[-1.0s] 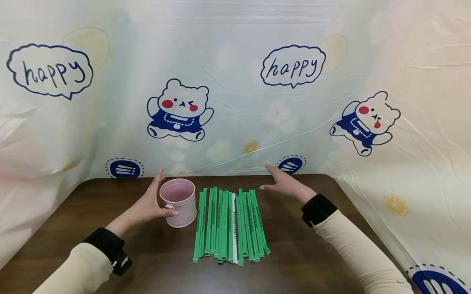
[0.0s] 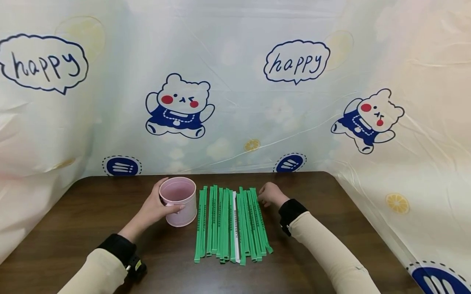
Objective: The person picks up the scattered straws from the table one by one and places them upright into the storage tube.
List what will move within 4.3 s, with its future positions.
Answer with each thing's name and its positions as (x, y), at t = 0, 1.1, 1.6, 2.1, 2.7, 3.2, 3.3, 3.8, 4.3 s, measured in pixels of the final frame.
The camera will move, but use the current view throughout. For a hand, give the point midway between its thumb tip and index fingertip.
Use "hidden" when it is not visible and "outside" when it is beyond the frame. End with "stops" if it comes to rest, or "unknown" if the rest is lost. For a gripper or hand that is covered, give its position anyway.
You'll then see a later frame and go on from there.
green paper-wrapped straw: (262, 220) (266, 219) (267, 216) (265, 193) (258, 153) (239, 137) (232, 135) (197, 136) (185, 163)
right hand: (254, 200) (251, 199) (255, 195) (258, 170) (254, 132) (234, 117) (227, 114) (191, 116) (182, 142)

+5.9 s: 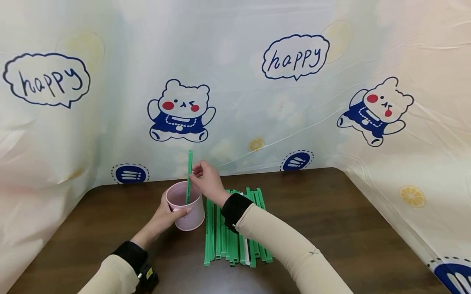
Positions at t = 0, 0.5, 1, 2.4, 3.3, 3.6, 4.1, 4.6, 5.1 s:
green paper-wrapped straw: (267, 223) (267, 223) (267, 223) (269, 219) (268, 196) (264, 180) (248, 154) (224, 139) (200, 161)
right hand: (185, 173) (220, 162) (254, 193) (257, 198) (256, 171) (249, 154) (241, 130) (222, 119) (196, 142)

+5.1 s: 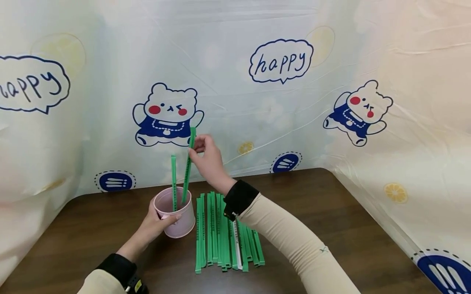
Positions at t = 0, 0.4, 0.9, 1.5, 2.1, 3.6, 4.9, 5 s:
green paper-wrapped straw: (188, 166) (187, 180) (188, 182) (181, 183) stops
right hand: (184, 146) (180, 171) (179, 172) (173, 175) (176, 175) (242, 202) (239, 199) (240, 198)

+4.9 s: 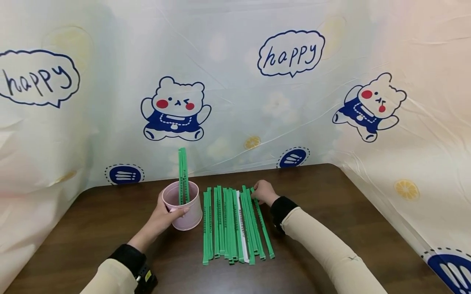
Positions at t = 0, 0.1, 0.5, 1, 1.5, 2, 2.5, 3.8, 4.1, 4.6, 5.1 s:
green paper-wrapped straw: (263, 223) (263, 222) (266, 212) (261, 170) (213, 140) (194, 164) (191, 174) stops
right hand: (246, 194) (247, 193) (252, 180) (250, 140) (210, 110) (186, 143) (184, 160) (243, 194) stops

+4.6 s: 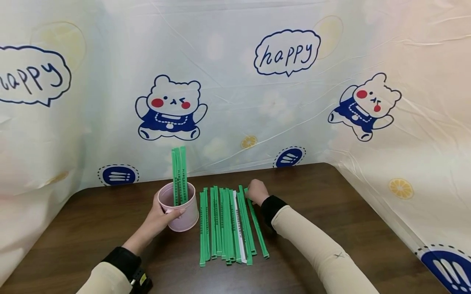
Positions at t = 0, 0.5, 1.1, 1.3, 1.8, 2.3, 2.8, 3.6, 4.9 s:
green paper-wrapped straw: (257, 223) (257, 223) (257, 208) (255, 194) (228, 147) (193, 157) (190, 167) (181, 178) (179, 176)
right hand: (244, 194) (243, 194) (244, 175) (245, 160) (228, 115) (191, 121) (181, 142) (172, 165) (236, 196)

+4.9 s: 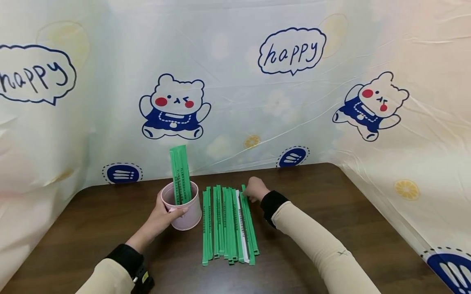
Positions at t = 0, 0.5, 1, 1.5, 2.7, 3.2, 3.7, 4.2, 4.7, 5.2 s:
green paper-wrapped straw: (250, 219) (253, 218) (254, 207) (240, 160) (191, 167) (191, 171) (182, 174) stops
right hand: (239, 196) (239, 197) (242, 185) (231, 139) (184, 155) (183, 163) (184, 164) (216, 154) (235, 196) (238, 203)

